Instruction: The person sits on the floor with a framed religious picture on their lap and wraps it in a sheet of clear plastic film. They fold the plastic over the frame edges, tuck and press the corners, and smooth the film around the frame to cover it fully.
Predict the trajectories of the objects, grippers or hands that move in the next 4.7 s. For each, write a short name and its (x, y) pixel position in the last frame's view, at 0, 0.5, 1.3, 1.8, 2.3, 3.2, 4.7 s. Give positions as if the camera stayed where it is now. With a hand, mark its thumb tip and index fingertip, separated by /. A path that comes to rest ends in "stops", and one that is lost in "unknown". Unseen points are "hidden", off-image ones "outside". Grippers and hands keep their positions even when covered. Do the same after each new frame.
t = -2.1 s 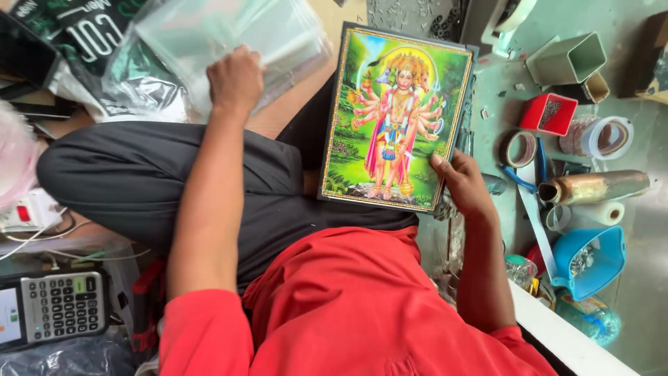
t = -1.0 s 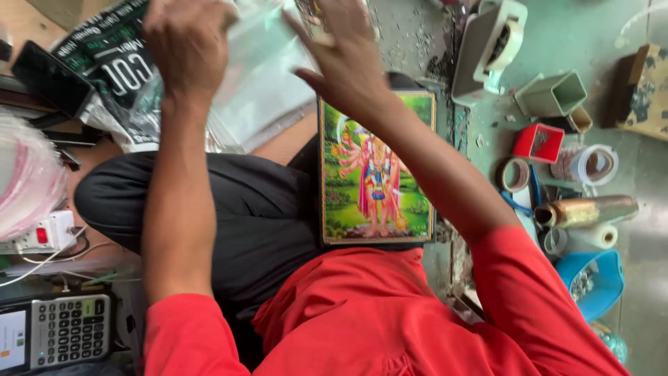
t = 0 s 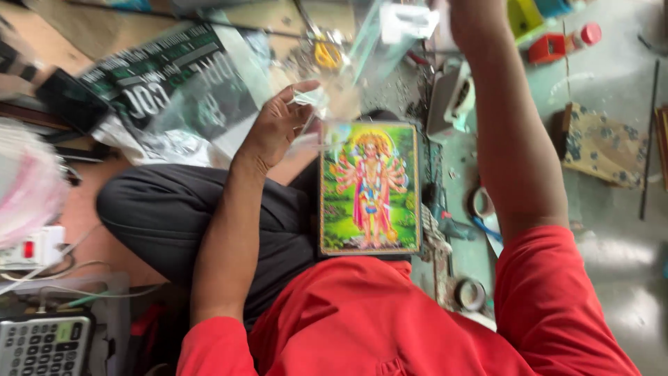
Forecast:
clear plastic sleeve: (360, 57) (377, 145) (368, 140) (393, 146) (399, 150) (397, 152) (416, 153)
left hand: (299, 100)/(307, 86) (289, 102)/(300, 102) (315, 116)/(312, 113) (334, 130)/(333, 127) (334, 136)/(340, 133) (340, 142)/(341, 139) (365, 156)/(367, 147)
right hand: (451, 5)/(453, 11) (453, 71)/(452, 82) (406, 123)/(424, 88) (342, 147)/(351, 133) (343, 156)/(354, 141) (334, 175)/(357, 152) (368, 157)/(373, 156)

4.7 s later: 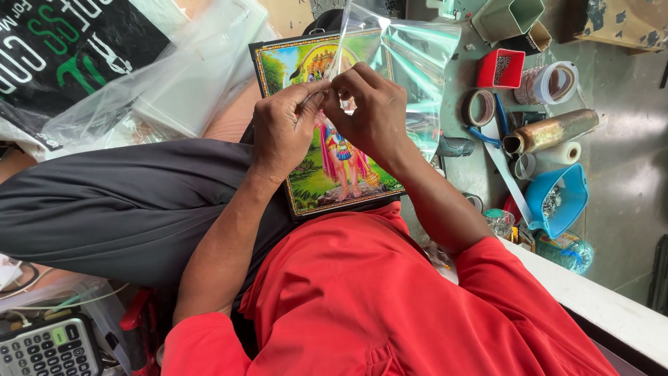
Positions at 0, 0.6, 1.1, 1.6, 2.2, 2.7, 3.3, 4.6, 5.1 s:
clear plastic sleeve: (391, 78) (387, 68) (362, 66) (365, 55) (371, 43) (349, 59) (350, 54) (352, 58) (359, 46)
left hand: (325, 94)/(326, 80) (309, 94)/(320, 82) (281, 80)/(274, 88) (291, 91)/(272, 53) (311, 82)/(305, 87) (277, 74)/(275, 72) (272, 93)/(280, 99) (272, 92)/(295, 76) (339, 94)/(315, 57)
right hand: (330, 93)/(337, 91) (353, 91)/(354, 84) (318, 132)/(322, 114) (312, 117)/(315, 78) (317, 103)/(322, 88) (319, 112)/(324, 67) (305, 116)/(317, 56) (308, 124)/(317, 79) (364, 93)/(339, 101)

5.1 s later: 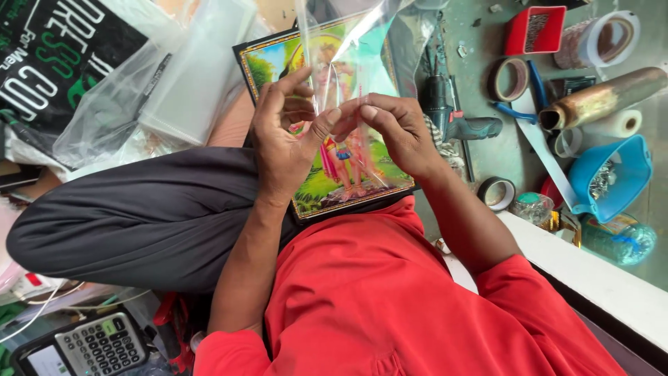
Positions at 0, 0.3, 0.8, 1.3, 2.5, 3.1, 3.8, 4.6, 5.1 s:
clear plastic sleeve: (355, 57) (383, 58) (409, 57) (439, 69) (383, 26) outside outside outside outside
left hand: (337, 113)/(308, 74) (330, 105)/(325, 98) (352, 110)/(344, 93) (368, 127)/(366, 91) (323, 40)/(325, 29) outside outside outside outside
right hand: (364, 109)/(340, 117) (379, 107)/(345, 112) (400, 98)/(382, 109) (374, 112)/(383, 104) (381, 90)/(361, 74) (399, 10)/(396, 7) (332, 22)/(320, 1) outside outside

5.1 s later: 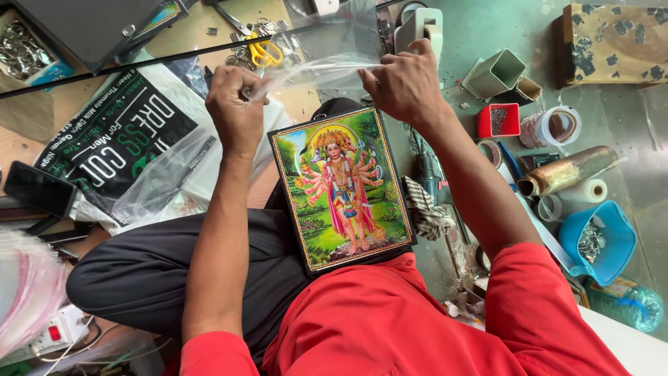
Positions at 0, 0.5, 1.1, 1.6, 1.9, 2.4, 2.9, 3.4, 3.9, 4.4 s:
framed Hindu deity picture: (341, 189) (341, 189) (345, 183) (352, 179) (352, 180) (345, 184) (333, 190) (313, 200) stops
clear plastic sleeve: (318, 57) (331, 68) (333, 71) (339, 72) (339, 78) (338, 85) (332, 86) (313, 93) (314, 99) (318, 105)
left hand: (273, 78)/(259, 87) (282, 110)/(276, 108) (286, 105)/(275, 100) (277, 112)/(267, 112) (277, 115)/(267, 116) (275, 116)/(265, 118) (253, 131)/(249, 133) (247, 148)/(244, 152) (244, 155)/(241, 145) (253, 172)/(252, 174)
right hand: (359, 71)/(372, 83) (376, 89)/(375, 84) (388, 106)/(401, 99) (394, 100)/(395, 99) (389, 104)/(392, 101) (395, 116)/(395, 110) (382, 124)/(382, 119) (373, 121)/(374, 117) (371, 128)/(371, 126) (369, 140)/(372, 135)

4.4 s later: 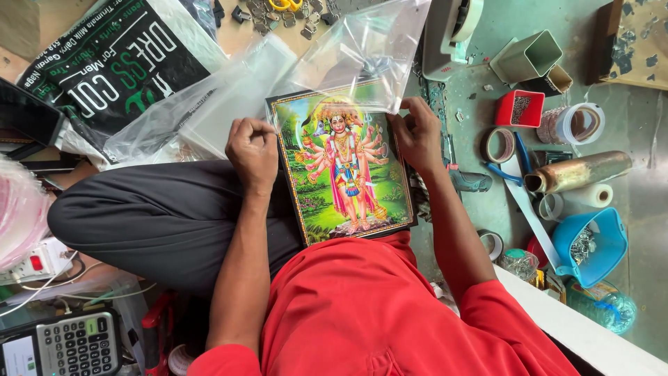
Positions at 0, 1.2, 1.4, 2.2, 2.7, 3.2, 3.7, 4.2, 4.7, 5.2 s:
framed Hindu deity picture: (342, 165) (344, 169) (343, 167) (314, 218) (317, 200) (331, 221) (315, 204) (310, 178) (304, 164) (335, 82)
clear plastic sleeve: (350, 68) (356, 96) (368, 100) (327, 198) (347, 168) (372, 205) (341, 173) (323, 129) (302, 150) (339, 80)
left hand: (268, 129)/(268, 131) (265, 128)/(264, 130) (266, 157)/(265, 154) (282, 169)/(286, 180) (239, 156)/(253, 168) (349, 186)/(329, 195) (281, 136)/(287, 152) (226, 169)/(225, 168) (263, 223)/(261, 227) (296, 136)/(296, 139)
right hand: (395, 116)/(400, 110) (422, 87)/(412, 94) (433, 88)/(418, 89) (408, 175)/(408, 172) (423, 151)/(422, 157) (436, 154)/(423, 151) (428, 159)/(426, 140) (392, 145)/(389, 142) (387, 183)/(387, 191) (409, 138)/(410, 128)

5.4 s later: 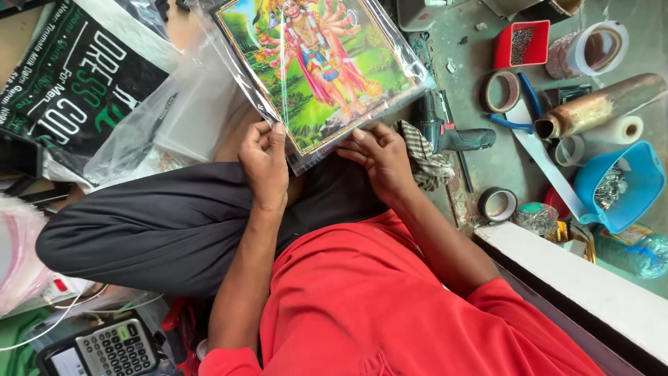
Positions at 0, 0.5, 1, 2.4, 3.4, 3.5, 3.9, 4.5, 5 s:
framed Hindu deity picture: (313, 54) (293, 47) (292, 48) (301, 34) (309, 22) (313, 25) (322, 3) (269, 18) (275, 2)
clear plastic sleeve: (313, 56) (293, 49) (292, 50) (308, 44) (314, 37) (317, 37) (329, 14) (270, 19) (277, 3)
left hand: (278, 125)/(278, 127) (272, 122)/(267, 122) (270, 123)/(266, 123) (273, 135)/(255, 110) (282, 144)/(286, 139) (286, 152)/(293, 155) (343, 134)/(343, 104) (483, 105)/(485, 110) (480, 104)/(468, 105)
right hand: (361, 131)/(356, 124) (368, 116)/(363, 115) (366, 111)/(372, 109) (361, 114)/(362, 103) (382, 113)/(376, 103) (380, 113)/(376, 104) (389, 89)/(385, 80) (374, 108)/(380, 87) (387, 100)/(384, 88)

